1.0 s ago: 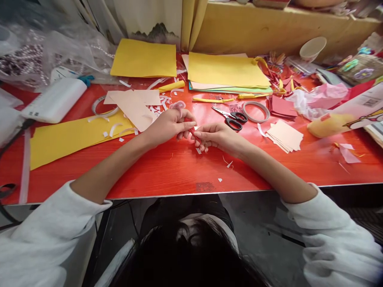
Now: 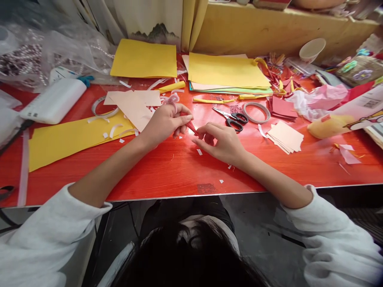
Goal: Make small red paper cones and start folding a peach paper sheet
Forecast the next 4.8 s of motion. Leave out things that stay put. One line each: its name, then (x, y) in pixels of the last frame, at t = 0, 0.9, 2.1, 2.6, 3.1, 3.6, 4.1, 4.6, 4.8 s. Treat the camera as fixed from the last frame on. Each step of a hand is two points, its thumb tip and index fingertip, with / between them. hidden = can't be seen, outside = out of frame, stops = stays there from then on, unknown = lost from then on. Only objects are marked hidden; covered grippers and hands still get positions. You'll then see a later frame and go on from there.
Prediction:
small red paper cone: (191, 127) (194, 128) (191, 129) (192, 130) (194, 129) (197, 122) (203, 119) (204, 136) (199, 132)
left hand: (191, 118)/(191, 121) (193, 118)/(192, 121) (193, 121)/(192, 124) (196, 120)/(194, 124) (200, 122)/(194, 125) (199, 116)/(195, 116) (205, 129)/(197, 137) (198, 122)/(195, 126) (196, 123)/(193, 130)
right hand: (194, 138)/(199, 139) (197, 129)/(195, 138) (190, 137)/(196, 143) (189, 137)/(194, 145) (191, 135)/(191, 143) (200, 123)/(200, 126) (203, 119)/(201, 126) (198, 130)/(191, 136) (195, 134)/(193, 139)

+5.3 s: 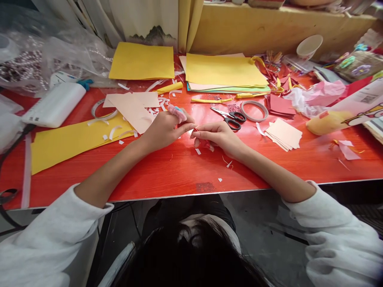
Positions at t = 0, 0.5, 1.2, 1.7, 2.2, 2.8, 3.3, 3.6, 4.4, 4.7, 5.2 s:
small red paper cone: (196, 132) (196, 130) (199, 140) (200, 141) (196, 136) (195, 134) (196, 138) (196, 139) (194, 134) (193, 130) (196, 123)
left hand: (195, 125)/(191, 130) (195, 122)/(193, 128) (194, 124)/(187, 132) (195, 125)/(189, 134) (192, 122)/(189, 132) (195, 125)/(190, 130) (194, 126)/(192, 133) (191, 126)/(190, 134) (196, 126)/(193, 132) (192, 120)/(190, 127) (193, 117)/(196, 120)
right hand: (194, 134)/(191, 139) (194, 132)/(192, 138) (193, 130)/(190, 141) (192, 134)/(193, 142) (191, 134)/(192, 143) (190, 137)/(191, 143) (191, 141)/(191, 145) (192, 134)/(188, 142) (190, 140)/(190, 143) (192, 136)/(191, 136) (196, 128)/(191, 124)

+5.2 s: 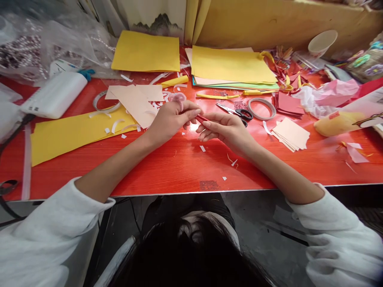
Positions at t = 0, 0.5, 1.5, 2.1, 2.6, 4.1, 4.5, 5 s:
small red paper cone: (202, 119) (202, 121) (202, 129) (202, 126) (200, 122) (207, 117) (205, 122) (204, 122)
left hand: (199, 112)/(202, 116) (197, 114)/(205, 119) (202, 119)/(196, 126) (197, 119)/(196, 122) (203, 109)/(191, 125) (197, 105)/(192, 114) (197, 112)/(194, 121) (197, 113)/(195, 122)
right hand: (202, 124)/(197, 119) (204, 126)/(201, 125) (199, 132)/(199, 136) (203, 129)/(205, 137) (199, 127)/(204, 137) (209, 119)/(211, 129) (207, 123)/(210, 133) (207, 124)/(208, 134)

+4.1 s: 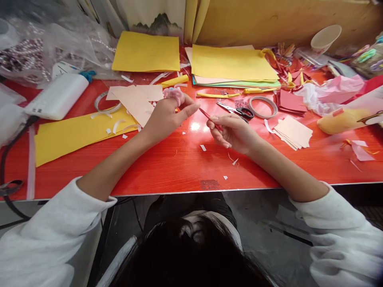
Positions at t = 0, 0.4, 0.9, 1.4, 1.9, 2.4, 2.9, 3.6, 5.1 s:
small red paper cone: (208, 116) (205, 121) (205, 121) (201, 122) (200, 123) (202, 134) (203, 130) (200, 126) (199, 126)
left hand: (197, 104)/(193, 114) (197, 111)/(195, 120) (197, 112)/(195, 121) (199, 115)/(192, 125) (201, 112)/(196, 122) (207, 119)/(195, 129) (200, 116)/(195, 124) (200, 118)/(196, 123) (205, 118)/(201, 122)
right hand: (210, 119)/(212, 128) (208, 122)/(211, 132) (207, 123)/(209, 133) (200, 125)/(206, 136) (199, 125)/(204, 137) (197, 129)/(195, 135) (200, 124)/(199, 135) (196, 129)/(196, 134) (202, 128)/(199, 133)

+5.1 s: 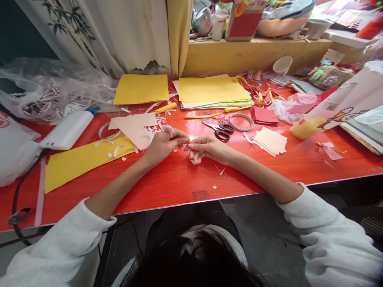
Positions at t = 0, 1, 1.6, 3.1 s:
left hand: (190, 138)/(188, 141) (185, 129)/(176, 143) (181, 133)/(179, 138) (182, 134)/(179, 140)

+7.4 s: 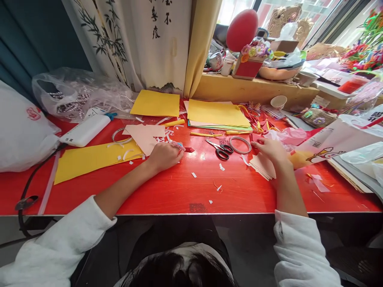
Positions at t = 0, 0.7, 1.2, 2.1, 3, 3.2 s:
red paper square: (259, 139) (283, 123) (177, 125) (192, 140) (188, 145) (187, 148)
left hand: (182, 150)/(174, 153) (184, 148)/(181, 149) (177, 129)/(178, 124) (179, 140)/(186, 130) (182, 135)/(182, 127) (185, 138)/(183, 139)
right hand: (252, 142)/(256, 149) (274, 127)/(270, 120) (194, 132)/(186, 124) (206, 121)/(193, 127) (186, 138)/(181, 144) (183, 141)/(181, 151)

